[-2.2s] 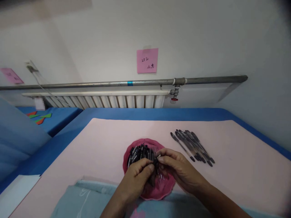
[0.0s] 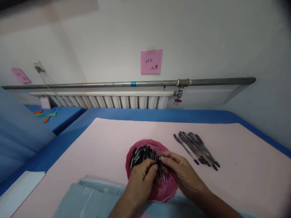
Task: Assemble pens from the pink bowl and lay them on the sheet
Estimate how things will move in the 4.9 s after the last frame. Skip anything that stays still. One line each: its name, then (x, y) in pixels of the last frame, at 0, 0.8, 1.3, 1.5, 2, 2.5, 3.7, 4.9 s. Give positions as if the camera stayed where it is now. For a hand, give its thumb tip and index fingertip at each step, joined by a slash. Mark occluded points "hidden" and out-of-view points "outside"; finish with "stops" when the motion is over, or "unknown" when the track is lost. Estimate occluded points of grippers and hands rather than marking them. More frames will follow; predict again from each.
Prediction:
clear pen with black grip: (155, 163) (129, 151) (129, 151) (129, 152) (132, 155) (133, 155) (151, 166) (184, 141)
pen cap with black clip: hidden hidden hidden hidden hidden hidden (156, 162) (178, 131)
left hand: (157, 164)/(163, 170) (134, 149)/(135, 154) (133, 151)/(134, 154) (133, 151)/(135, 154) (136, 154)/(137, 157) (138, 154)/(138, 157) (149, 167)/(156, 163) (130, 145)/(130, 142)
right hand: (160, 157)/(158, 157) (159, 163)/(152, 163) (160, 175)/(153, 176) (164, 170)/(160, 177) (150, 184)/(141, 182) (148, 183)/(143, 182) (158, 158)/(157, 150) (195, 152)/(191, 155)

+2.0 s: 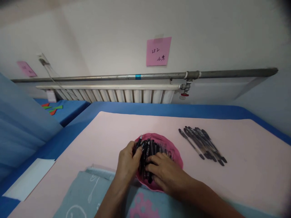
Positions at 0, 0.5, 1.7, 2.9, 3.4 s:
clear pen with black grip: (137, 147) (137, 148) (156, 158) (190, 136) (192, 141)
pen cap with black clip: hidden hidden (162, 155) (184, 126) (184, 132)
left hand: (141, 146)/(142, 150) (143, 147)/(143, 150) (154, 159)/(160, 156) (135, 137)/(135, 135) (147, 150)/(148, 151)
right hand: (154, 176)/(145, 174) (153, 174)/(148, 173) (163, 151)/(162, 143) (202, 147)/(197, 150) (193, 157)/(188, 161)

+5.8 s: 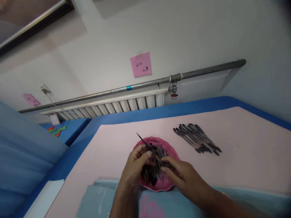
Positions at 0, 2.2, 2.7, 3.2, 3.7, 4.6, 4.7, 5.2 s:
clear pen barrel with black grip: (159, 160) (156, 161) (161, 159) (165, 159) (166, 158) (160, 163) stops
left hand: (150, 150)/(151, 149) (153, 154)/(150, 152) (156, 166)/(159, 165) (154, 176)/(157, 174) (155, 173)/(160, 176) (146, 148)/(145, 148) (147, 148)/(145, 148) (150, 149)/(149, 149)
right hand: (162, 166)/(159, 165) (160, 167)/(157, 166) (164, 159)/(161, 158) (165, 161)/(161, 160) (163, 160)/(161, 160) (161, 168)/(158, 167) stops

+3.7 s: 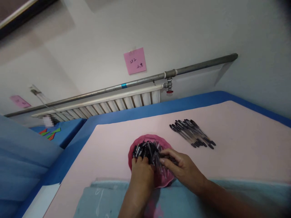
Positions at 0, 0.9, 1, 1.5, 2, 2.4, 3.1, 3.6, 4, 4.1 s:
clear pen barrel with black grip: (163, 155) (157, 160) (157, 160) (157, 160) (156, 157) stops
left hand: (152, 170)/(157, 172) (143, 146)/(141, 146) (143, 146)/(141, 146) (147, 147)/(146, 146) (147, 146)/(145, 148) (149, 147)/(148, 147) (149, 146)/(147, 147) (149, 146)/(149, 146) (151, 148)/(149, 150) (151, 149)/(149, 150)
right hand: (160, 157)/(158, 157) (158, 165)/(155, 165) (158, 165)/(155, 165) (158, 164)/(155, 164) stops

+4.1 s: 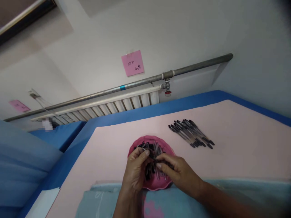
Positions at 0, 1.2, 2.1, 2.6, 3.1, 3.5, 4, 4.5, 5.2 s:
clear pen barrel with black grip: (155, 159) (156, 161) (128, 149) (131, 151) (132, 153) (134, 153) (136, 154) (134, 152) (130, 146)
pink scalloped bowl: (152, 162) (152, 162) (148, 162) (149, 159) (146, 159) (150, 159) stops
left hand: (150, 150)/(148, 151) (149, 150)/(150, 148) (124, 141)/(125, 141) (128, 142)/(130, 142) (130, 142)/(131, 144) (132, 143)/(133, 145) (134, 144)/(135, 146) (130, 142)/(132, 144) (133, 144)/(132, 142)
right hand: (157, 163)/(154, 165) (160, 163)/(161, 167) (161, 141)/(155, 142) (162, 143)/(160, 148) unknown

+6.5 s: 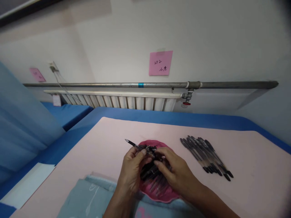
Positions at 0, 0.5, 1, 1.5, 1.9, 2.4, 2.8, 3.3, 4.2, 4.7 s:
clear pen barrel with black grip: (141, 150) (140, 149) (141, 149) (128, 149) (135, 151) (148, 156) (151, 158) (146, 153) hidden hidden
pen cap with black clip: hidden hidden hidden hidden hidden (164, 146) (159, 151) (146, 138) hidden hidden
left hand: (147, 149)/(146, 148) (147, 149)/(146, 149) (147, 149)/(146, 149) (135, 146)/(134, 144) (137, 144)/(139, 154) (152, 157)/(154, 161) (153, 160)/(155, 164) (150, 152)/(148, 149) (141, 152)/(143, 152) (145, 159)/(148, 158)
right hand: (159, 160)/(154, 156) (159, 161)/(152, 157) (158, 161)/(154, 160) (162, 153)/(156, 151) (155, 159)/(150, 159) (168, 147)/(161, 145) (169, 151)/(158, 149) (156, 159)/(153, 159) (195, 162)/(190, 162) (177, 177)/(172, 180)

